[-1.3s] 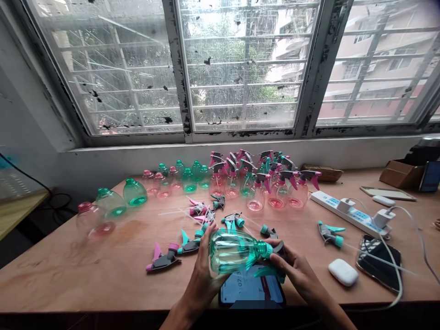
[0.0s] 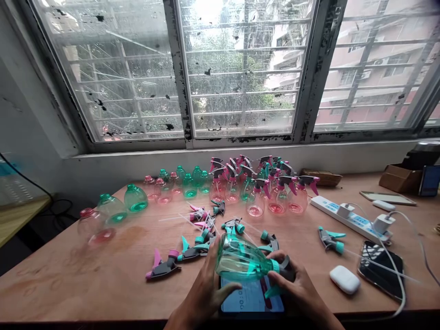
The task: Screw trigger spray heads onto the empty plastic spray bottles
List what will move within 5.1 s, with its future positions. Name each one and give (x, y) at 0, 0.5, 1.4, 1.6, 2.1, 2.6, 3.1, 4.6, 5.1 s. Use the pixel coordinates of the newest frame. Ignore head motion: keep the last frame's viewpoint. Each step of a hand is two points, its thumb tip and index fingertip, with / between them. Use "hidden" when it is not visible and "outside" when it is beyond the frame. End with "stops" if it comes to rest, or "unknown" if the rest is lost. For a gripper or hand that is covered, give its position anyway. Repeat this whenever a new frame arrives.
left hand: (236, 282)/(218, 238) (239, 292)/(219, 238) (239, 291)/(220, 238) (236, 283)/(223, 238) (230, 273)/(223, 238) (233, 275)/(223, 238) (233, 275)/(223, 238) (238, 286)/(217, 237) (237, 284)/(221, 237)

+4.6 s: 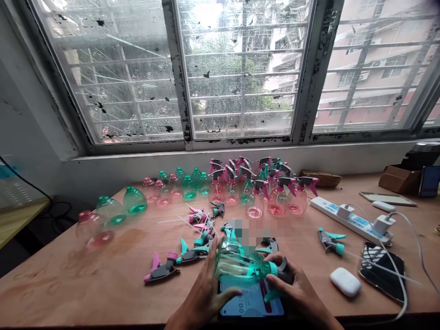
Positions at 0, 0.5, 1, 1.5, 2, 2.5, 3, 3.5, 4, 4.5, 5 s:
left hand: (237, 289)/(217, 239) (236, 287)/(220, 239) (240, 298)/(220, 240) (231, 277)/(222, 241) (237, 290)/(221, 241) (227, 276)/(221, 241) (230, 279)/(220, 240) (234, 285)/(219, 239) (236, 288)/(218, 239) (237, 292)/(218, 238) (240, 297)/(219, 239)

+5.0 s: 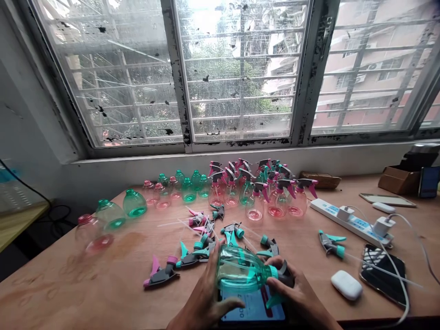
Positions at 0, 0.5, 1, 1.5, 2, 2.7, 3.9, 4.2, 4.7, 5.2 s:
left hand: (241, 302)/(219, 243) (238, 297)/(218, 242) (239, 299)/(218, 242) (240, 301)/(218, 243) (236, 292)/(222, 243) (228, 276)/(222, 242) (237, 290)/(222, 243) (233, 282)/(221, 242) stops

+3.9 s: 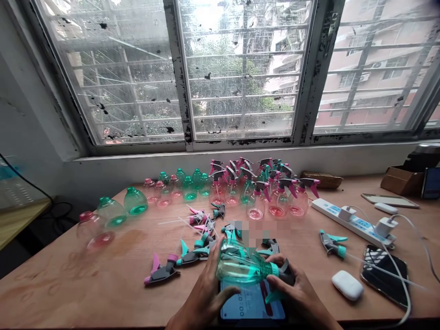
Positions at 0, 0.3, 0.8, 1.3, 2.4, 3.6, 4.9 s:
left hand: (237, 288)/(222, 241) (233, 280)/(222, 241) (235, 282)/(222, 240) (233, 282)/(221, 241) (236, 290)/(221, 242) (230, 276)/(224, 242) (233, 280)/(224, 242)

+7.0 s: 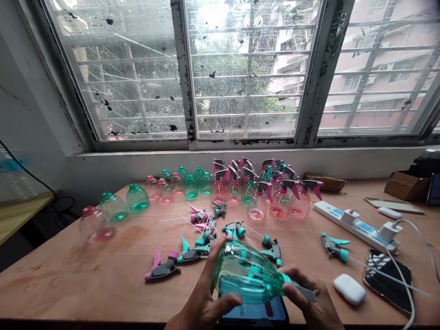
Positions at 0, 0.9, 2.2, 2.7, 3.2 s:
green translucent spray bottle: (246, 274) (238, 203) stops
teal and grey trigger spray head: (297, 289) (239, 186) stops
green translucent spray bottle: (192, 188) (192, 188) (192, 179) (194, 239) (201, 256)
left hand: (234, 299)/(224, 239) (224, 228)/(226, 221) (198, 179)/(187, 168) (199, 248)/(178, 211) (204, 264)/(194, 232)
right hand: (277, 285)/(273, 284) (238, 193)/(243, 190) unknown

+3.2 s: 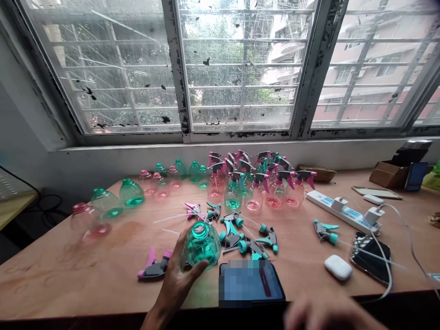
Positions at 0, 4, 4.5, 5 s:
green translucent spray bottle: (203, 246) (217, 270) (216, 237) (222, 243)
teal and grey trigger spray head: (271, 237) hidden (289, 239) (277, 246)
left hand: (206, 254)/(193, 224) (218, 305)/(221, 252) (224, 248)/(203, 220) (229, 259)/(211, 225)

